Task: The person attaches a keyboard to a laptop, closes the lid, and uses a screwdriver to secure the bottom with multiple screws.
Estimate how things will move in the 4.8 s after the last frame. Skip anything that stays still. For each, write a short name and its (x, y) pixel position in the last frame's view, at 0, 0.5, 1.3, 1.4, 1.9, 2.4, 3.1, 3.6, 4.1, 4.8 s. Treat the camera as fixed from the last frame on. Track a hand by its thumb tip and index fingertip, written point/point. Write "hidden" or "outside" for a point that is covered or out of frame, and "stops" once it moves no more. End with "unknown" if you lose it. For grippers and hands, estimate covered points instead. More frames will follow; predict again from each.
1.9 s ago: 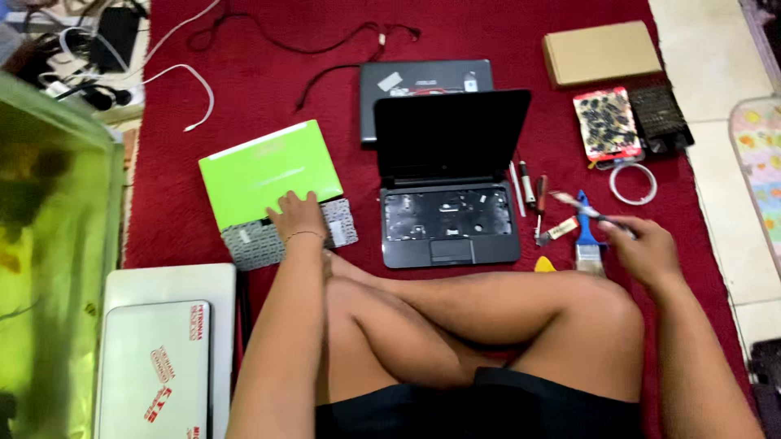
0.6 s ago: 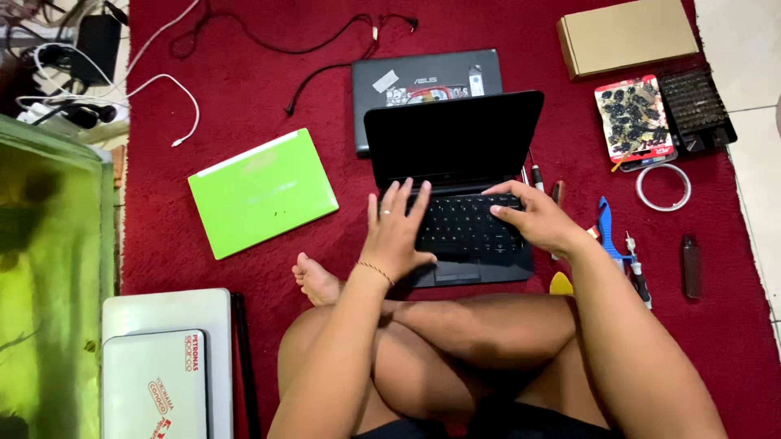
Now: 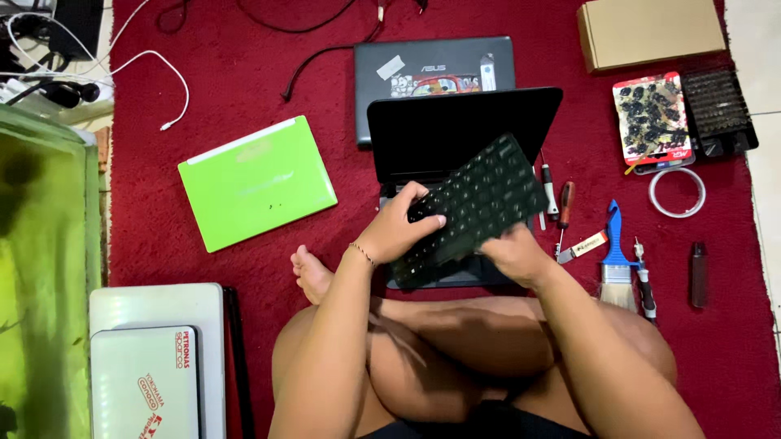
black laptop keyboard: (466, 210) (450, 179) (437, 180) (438, 183) (450, 179) (453, 182) stops
left hand: (444, 226)/(431, 202) (433, 192)/(415, 170) (439, 221)/(436, 216) (440, 235)/(440, 228) (445, 223)/(451, 214) (447, 224)/(448, 221) stops
right hand: (462, 243)/(451, 231) (462, 210)/(461, 210) (458, 218)/(458, 212) (458, 220)/(458, 215) (468, 223)/(467, 217) (470, 225)/(468, 220) (472, 223)/(472, 220) (472, 221)/(471, 216) (471, 222)/(469, 218) (472, 227)/(469, 223)

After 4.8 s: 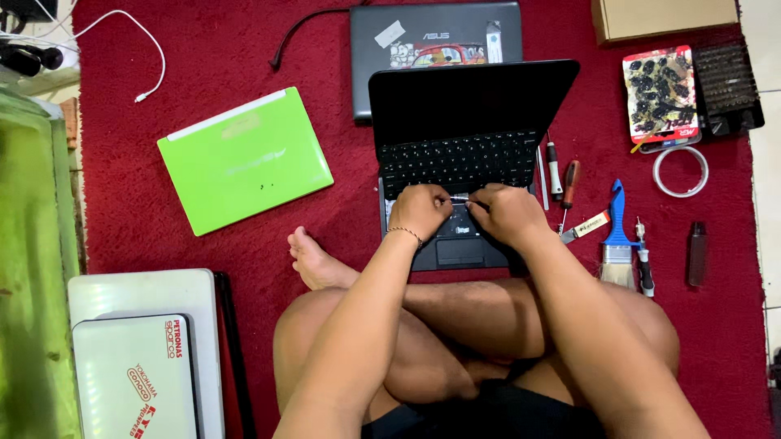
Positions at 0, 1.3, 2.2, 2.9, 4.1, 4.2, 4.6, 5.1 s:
black laptop keyboard: (458, 163) (457, 163) (454, 164) (456, 161) (462, 204) (462, 205) (455, 208) (455, 210)
left hand: (448, 205)/(450, 203) (450, 201)/(454, 194) (450, 203)/(454, 200) (444, 194)/(435, 189) (400, 210)/(396, 184) (399, 210)/(398, 183) (407, 221)/(400, 189) (444, 239)/(441, 199)
right hand: (474, 206)/(471, 201) (474, 202)/(469, 199) (471, 202)/(469, 199) (474, 199)/(492, 195) (517, 210)/(533, 177) (517, 211)/(530, 181) (498, 225)/(503, 192) (482, 221)/(471, 188)

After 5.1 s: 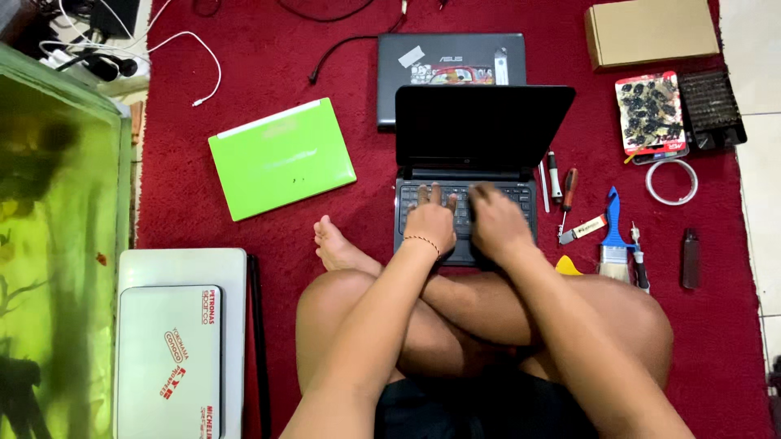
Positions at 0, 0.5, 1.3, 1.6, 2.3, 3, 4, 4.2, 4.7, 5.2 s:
black HP laptop: (470, 178) (470, 178) (470, 178) (470, 178) (470, 178) (471, 200) (479, 193) (492, 143) (475, 146) (473, 173)
left hand: (454, 234)/(452, 198) (440, 235)/(421, 194) (451, 267)/(419, 221) (446, 264)/(412, 229) (454, 261)/(450, 211) (470, 264)/(468, 226) (428, 186)/(410, 193) (421, 156)/(437, 150) (399, 147)/(391, 143) (416, 146)/(402, 125)
right hand: (488, 218)/(478, 188) (480, 227)/(468, 196) (488, 249)/(492, 225) (491, 256)/(505, 231) (495, 188)/(514, 150) (497, 214)/(500, 211) (456, 245)/(439, 199) (491, 192)/(491, 164) (549, 158)/(565, 150) (526, 153)/(546, 133)

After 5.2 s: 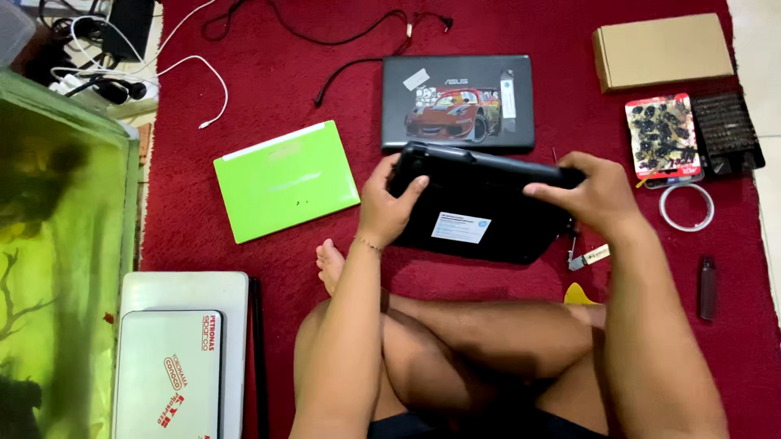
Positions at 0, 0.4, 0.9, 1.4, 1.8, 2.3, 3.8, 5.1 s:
black HP laptop: (481, 202) (469, 195) (458, 177) (458, 198) (457, 206) (466, 209) stops
black and white precision screwdriver: (654, 287) (654, 287) (654, 287) (654, 287) (654, 287) (654, 287) (500, 229) (535, 211)
left hand: (422, 177)/(408, 155) (431, 178)/(411, 147) (405, 180)/(376, 164) (404, 202)/(384, 187) (406, 213)/(386, 197) (542, 285)/(562, 260) (315, 270)/(322, 264) (465, 206)/(464, 180)
right hand: (536, 183)/(556, 163) (454, 196)/(472, 170) (507, 211)/(518, 194) (497, 231)/(531, 229) (503, 240)/(534, 238) (665, 290)/(679, 276) (518, 236)/(519, 224) (545, 216)/(558, 209)

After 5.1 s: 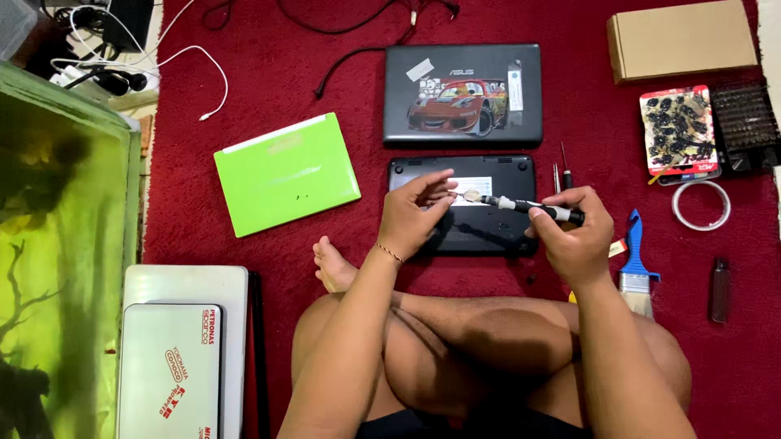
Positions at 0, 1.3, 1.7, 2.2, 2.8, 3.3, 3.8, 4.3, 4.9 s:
black and white precision screwdriver: (522, 206) (454, 228) (417, 236) (415, 236) (392, 241) (400, 225) (394, 223) stops
left hand: (453, 200)/(452, 174) (380, 247)/(379, 223) (376, 258)/(392, 247) (376, 266)/(390, 255) (398, 256)/(396, 220) (407, 239)/(402, 212) (412, 245)/(402, 224) (410, 239)/(405, 188) (415, 243)/(401, 177)
right hand: (532, 211)/(546, 204) (465, 230)/(472, 216) (422, 236)/(430, 227) (418, 235)/(425, 224) (397, 233)/(412, 227) (403, 228)/(413, 216) (405, 224)/(413, 215) (396, 224)/(403, 196) (397, 221)/(407, 213)

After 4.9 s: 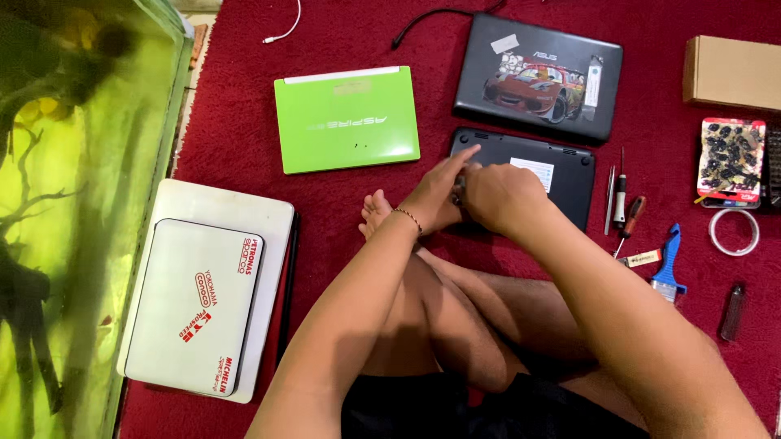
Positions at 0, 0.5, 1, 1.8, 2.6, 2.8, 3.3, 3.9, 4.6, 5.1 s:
black and white precision screwdriver: (460, 191) (460, 190) (457, 189) (457, 209) (483, 215) (489, 217) (506, 221) (629, 217) (626, 223) (621, 226)
left hand: (477, 215)/(480, 146) (471, 208)/(476, 157) (470, 210)/(475, 160) (412, 203)/(411, 197) (408, 210)/(408, 205) (412, 200)/(408, 189) (379, 202)/(375, 202) (489, 185)/(495, 179) (546, 192)/(547, 182) (549, 197)/(548, 188)
right hand: (472, 188)/(478, 183) (466, 195)/(485, 183) (471, 190)/(481, 180) (468, 207)/(469, 184) (469, 209)/(484, 195) (469, 204)/(478, 189) (515, 222)/(529, 220) (636, 222)/(657, 224) (629, 223)/(650, 222) (634, 229)/(658, 230)

